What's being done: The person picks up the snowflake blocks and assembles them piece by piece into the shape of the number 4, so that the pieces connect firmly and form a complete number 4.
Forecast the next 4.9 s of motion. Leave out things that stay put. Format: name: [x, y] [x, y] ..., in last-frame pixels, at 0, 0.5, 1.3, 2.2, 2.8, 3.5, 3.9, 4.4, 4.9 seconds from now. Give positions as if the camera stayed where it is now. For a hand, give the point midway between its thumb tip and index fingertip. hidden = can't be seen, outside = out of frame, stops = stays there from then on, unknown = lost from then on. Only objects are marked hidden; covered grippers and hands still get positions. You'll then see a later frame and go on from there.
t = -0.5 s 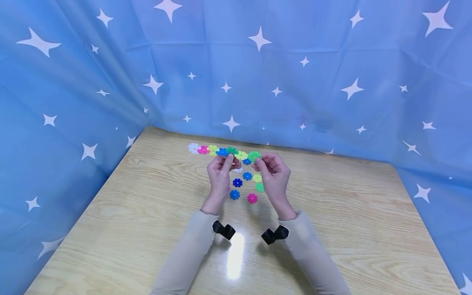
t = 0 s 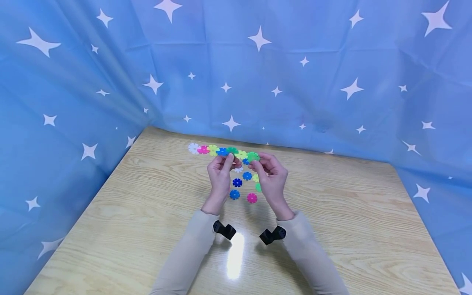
multicolored chain of snowflake blocks: [222, 152] [225, 153] [228, 146] [247, 132] [254, 139] [258, 148] [247, 137] [242, 133] [241, 133]
green snowflake block: [253, 157] [253, 158] [254, 157] [252, 157] [247, 165] [241, 164] [231, 157] [226, 153] [225, 153]
left hand: [239, 155] [242, 158] [243, 153] [253, 160] [249, 165] [244, 161] [235, 156] [230, 154] [230, 154]
right hand: [260, 158] [261, 159] [261, 161] [256, 163] [261, 159] [262, 154] [263, 167] [266, 186] [266, 185]

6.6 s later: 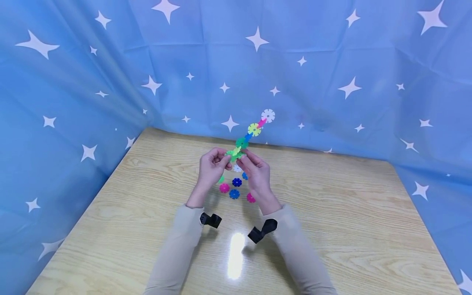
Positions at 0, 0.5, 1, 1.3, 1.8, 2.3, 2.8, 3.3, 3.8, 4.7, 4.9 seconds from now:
green snowflake block: [231, 155] [231, 154] [226, 150] stops
yellow snowflake block: [257, 177] [257, 177] [257, 177] [257, 177] [258, 177] [254, 172] [249, 156] [248, 152] stops
left hand: [236, 156] [237, 156] [230, 151] [229, 149] [228, 150] [229, 150] [231, 152] [233, 152] [233, 154] [246, 156] [246, 156]
right hand: [248, 152] [248, 153] [259, 163] [261, 173] [265, 179] [262, 171] [260, 156] [258, 154] stops

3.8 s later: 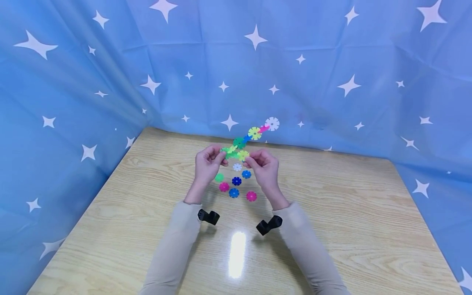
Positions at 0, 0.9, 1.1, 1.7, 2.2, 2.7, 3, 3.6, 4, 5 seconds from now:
multicolored chain of snowflake blocks: [247, 138] [250, 137] [247, 138] [234, 133] [231, 130] stops
green snowflake block: [226, 152] [227, 150] [225, 151] [213, 147] [210, 145] stops
green snowflake block: [235, 156] [237, 152] [235, 154] [223, 149] [219, 147] stops
yellow snowflake block: [243, 156] [246, 152] [244, 152] [232, 149] [229, 147] stops
blue snowflake block: [246, 174] [246, 174] [246, 174] [246, 174] [246, 173] [247, 175] [247, 166] [240, 150] stops
left hand: [232, 153] [245, 155] [245, 155] [235, 153] [232, 150] stops
right hand: [254, 157] [256, 153] [254, 154] [254, 160] [252, 174] [254, 173] [255, 163] [250, 147] [248, 147] [244, 146]

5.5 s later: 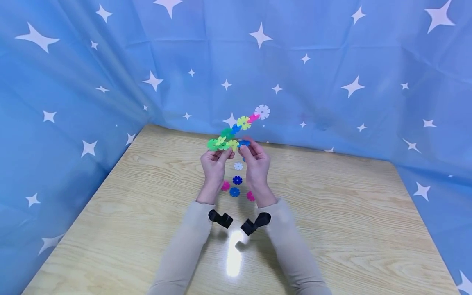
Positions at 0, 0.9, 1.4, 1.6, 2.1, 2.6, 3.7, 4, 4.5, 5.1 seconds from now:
multicolored chain of snowflake blocks: [236, 129] [231, 128] [234, 129] [235, 129] [226, 127] [220, 126] [222, 128] [225, 129] [227, 130] [231, 132]
green snowflake block: [212, 145] [210, 145] [209, 145] [209, 144] [202, 142] [196, 142] [198, 143] [201, 144] [203, 143] [205, 144]
green snowflake block: [223, 147] [220, 146] [220, 146] [220, 146] [213, 144] [206, 143] [208, 144] [212, 146] [214, 145] [216, 147]
yellow snowflake block: [233, 145] [230, 144] [230, 144] [230, 143] [221, 141] [215, 140] [218, 143] [221, 143] [223, 144] [226, 146]
blue snowflake block: [244, 143] [240, 144] [240, 145] [240, 145] [232, 144] [225, 142] [228, 144] [231, 146] [232, 147] [235, 148]
blue snowflake block: [235, 192] [235, 192] [235, 192] [235, 192] [235, 192] [233, 192] [239, 163] [243, 149] stops
left hand: [238, 147] [235, 146] [237, 146] [237, 146] [230, 145] [223, 143] [225, 145] [228, 147] [229, 147] [233, 147]
right hand: [249, 141] [246, 141] [246, 142] [246, 142] [250, 148] [240, 188] [248, 158] [252, 147] stops

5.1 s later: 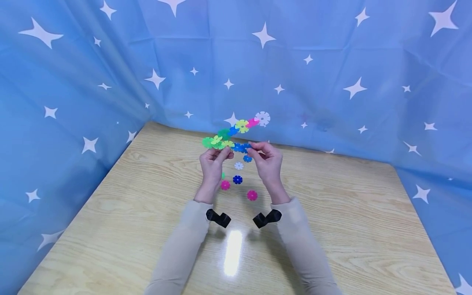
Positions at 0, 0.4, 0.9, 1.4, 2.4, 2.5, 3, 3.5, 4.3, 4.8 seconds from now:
multicolored chain of snowflake blocks: [233, 131] [237, 127] [231, 130] [220, 127] [217, 126] [216, 126] [221, 129] [224, 132] stops
green snowflake block: [207, 143] [212, 140] [208, 143] [198, 142] [195, 142] [196, 142] [198, 143] [201, 145] [204, 144] [205, 144]
green snowflake block: [218, 146] [223, 143] [218, 146] [208, 144] [205, 143] [205, 143] [208, 146] [212, 147] [214, 146] [216, 146]
yellow snowflake block: [228, 145] [232, 143] [227, 146] [218, 143] [215, 143] [215, 143] [218, 146] [221, 147] [223, 146] [225, 146]
blue snowflake block: [237, 147] [242, 145] [237, 148] [227, 144] [225, 144] [225, 143] [227, 146] [231, 148] [233, 146] [235, 146]
blue snowflake block: [246, 148] [251, 146] [247, 147] [237, 143] [235, 143] [235, 143] [237, 146] [241, 148] [243, 145] [245, 145]
pink snowflake block: [252, 195] [252, 195] [252, 195] [252, 195] [253, 196] [252, 195] [254, 160] [251, 151] [252, 144] [255, 143]
left hand: [235, 147] [241, 150] [249, 151] [240, 146] [237, 146] [237, 146] [240, 149] [243, 152] [246, 148] [248, 148]
right hand: [254, 146] [259, 144] [255, 145] [254, 165] [259, 197] [260, 194] [262, 157] [260, 146] [261, 140] [261, 141]

